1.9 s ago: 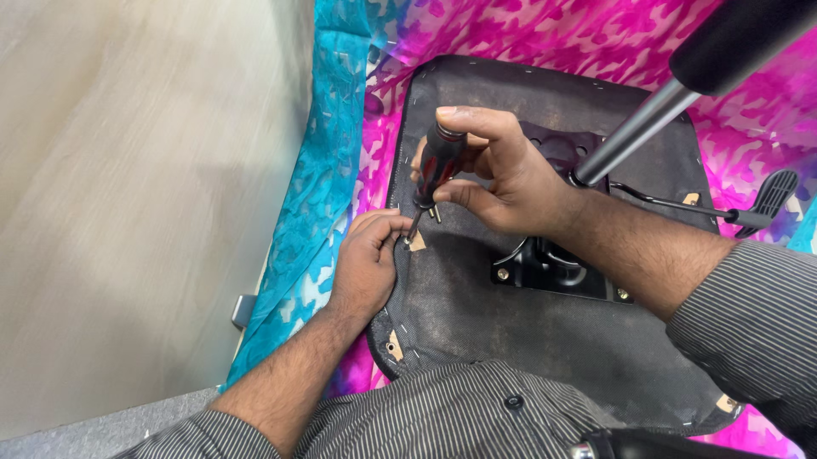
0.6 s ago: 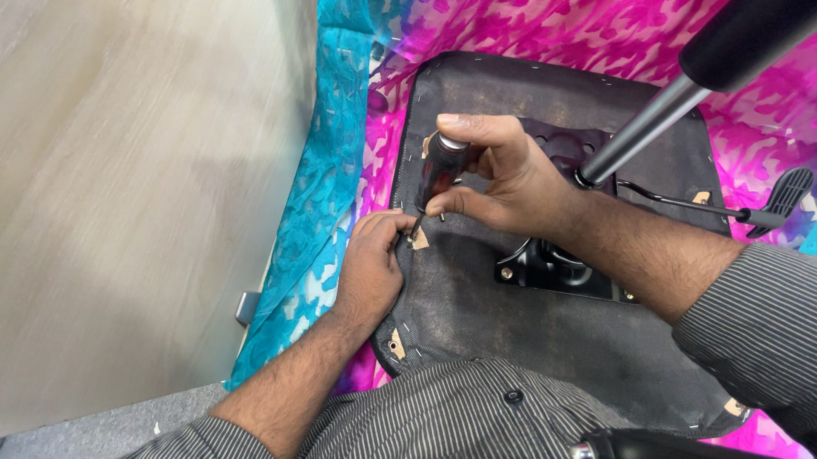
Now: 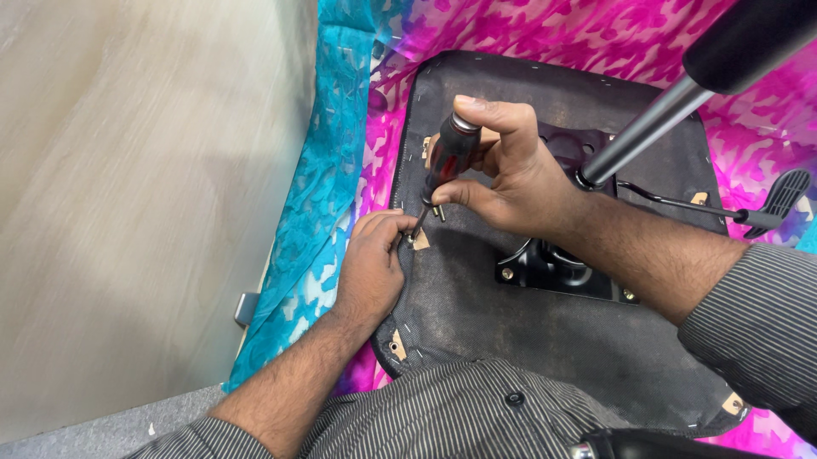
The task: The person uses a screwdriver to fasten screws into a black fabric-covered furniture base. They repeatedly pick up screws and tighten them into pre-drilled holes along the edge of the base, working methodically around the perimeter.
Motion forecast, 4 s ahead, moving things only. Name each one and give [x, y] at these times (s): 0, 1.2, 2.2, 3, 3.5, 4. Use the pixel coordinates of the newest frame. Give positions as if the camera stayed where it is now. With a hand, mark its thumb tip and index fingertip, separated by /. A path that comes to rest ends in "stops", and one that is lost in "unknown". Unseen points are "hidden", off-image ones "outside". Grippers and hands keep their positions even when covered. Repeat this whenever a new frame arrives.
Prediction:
right hand: [439, 194]/[462, 109] [436, 207]/[461, 113] [446, 200]/[452, 130] [431, 215]/[457, 124] [438, 203]/[446, 133] [432, 216]/[457, 130]

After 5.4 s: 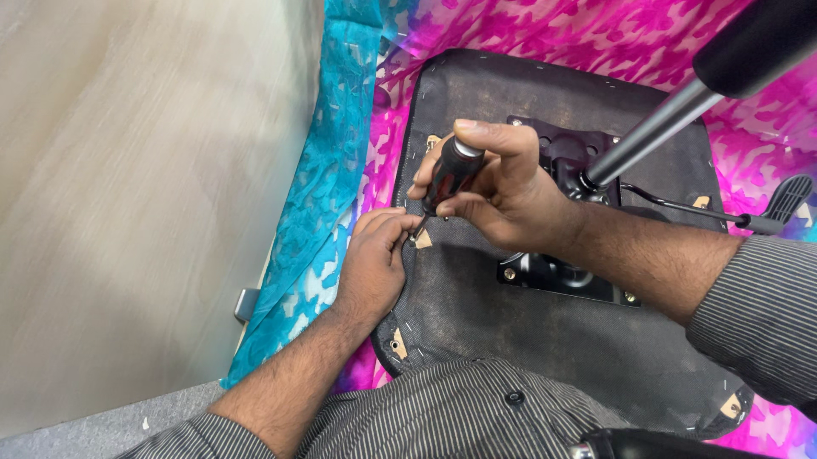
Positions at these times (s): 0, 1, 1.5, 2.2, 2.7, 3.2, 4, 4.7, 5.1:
black and red screwdriver: [446, 184] [452, 170] [445, 176] [461, 183] [450, 166] [539, 59] [509, 100] [504, 103] [501, 102]
silver screw: [432, 151] [432, 151] [432, 151] [432, 151] [432, 151] [432, 151] [438, 145] [443, 167] [429, 139]
left hand: [403, 234]/[415, 222] [408, 233]/[416, 222] [406, 233]/[415, 222] [408, 235]/[417, 221] [406, 233]/[415, 219] [418, 180]/[420, 165] [439, 159]/[434, 137] [438, 172]/[437, 150] [431, 147]/[424, 131]
right hand: [438, 210]/[456, 131] [448, 190]/[470, 112] [449, 186]/[459, 127] [441, 214]/[483, 139] [452, 181]/[475, 109] [532, 74]/[585, 10] [520, 104]/[517, 39] [515, 105]/[507, 43] [509, 105]/[513, 37]

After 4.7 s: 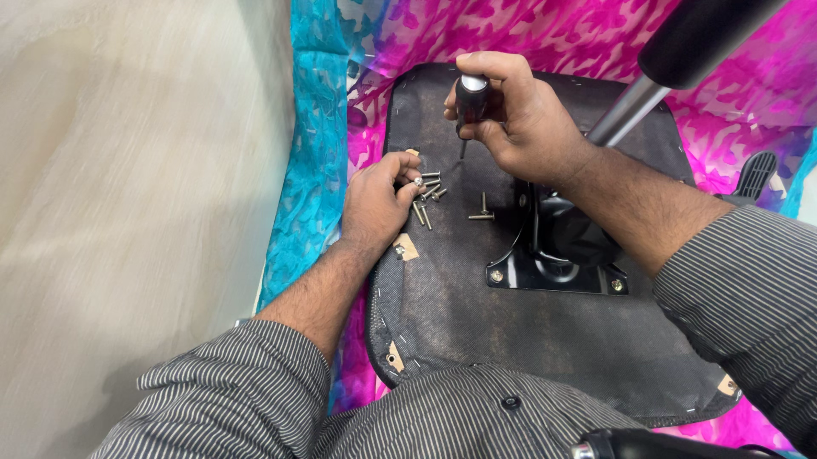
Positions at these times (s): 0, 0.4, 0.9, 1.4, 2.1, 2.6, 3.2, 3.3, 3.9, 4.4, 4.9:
black and red screwdriver: [467, 116] [464, 115] [447, 84] [443, 67] [438, 68] stops
silver screw: [417, 181] [402, 156] [404, 152] stops
left hand: [417, 185]/[413, 164] [407, 161]/[400, 147] [409, 154]/[402, 142] [413, 154]/[404, 145] [415, 154]/[403, 147] [415, 155]/[405, 147] [415, 160]/[405, 147] [416, 159]/[406, 146] [426, 149]/[410, 151] [421, 152]/[415, 148] [422, 155]/[408, 137]
right hand: [479, 116]/[461, 61] [474, 116]/[465, 55] [445, 91]/[467, 21] [439, 69]/[473, 6] [431, 69]/[466, 3] [431, 72]/outside [428, 77]/outside [425, 78]/outside [426, 79]/outside [421, 86]/[457, 2] [415, 91]/[453, 7]

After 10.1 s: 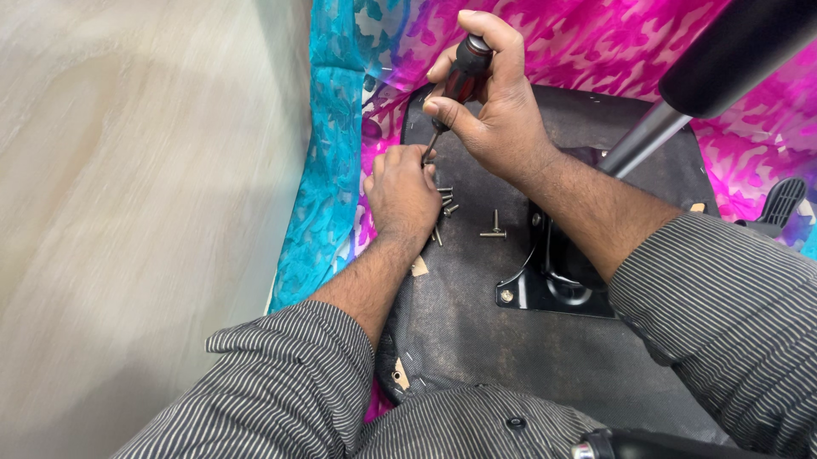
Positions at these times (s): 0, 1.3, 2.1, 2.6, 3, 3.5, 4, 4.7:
black and red screwdriver: [454, 92] [453, 93] [452, 92] [453, 95] [447, 93] [446, 99] [447, 99] [537, 55]
right hand: [428, 104]/[468, 28] [427, 106]/[465, 32] [427, 106]/[465, 32] [429, 110]/[463, 34] [423, 107]/[453, 35] [423, 113]/[450, 45] [426, 108]/[450, 39] [545, 27]/[542, 46]

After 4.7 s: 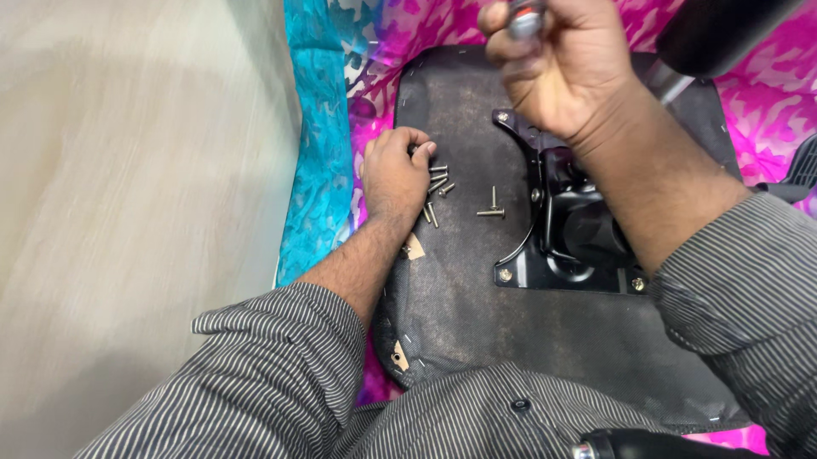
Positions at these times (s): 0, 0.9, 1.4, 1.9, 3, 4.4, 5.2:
black and red screwdriver: [525, 19] [674, 93] hidden hidden [677, 85] [477, 109] [484, 107]
left hand: [431, 146]/[423, 145] [435, 147]/[427, 146] [435, 148]/[427, 145] [435, 148]/[427, 145] [434, 147]/[426, 146] [407, 143]/[384, 115] [406, 136]/[398, 128]
right hand: outside/[530, 9] [661, 69]/[647, 70] [684, 75]/[670, 79] [696, 73]/[678, 81] [585, 36]/[593, 71] [532, 78]/[533, 73] [544, 78]/[529, 89]

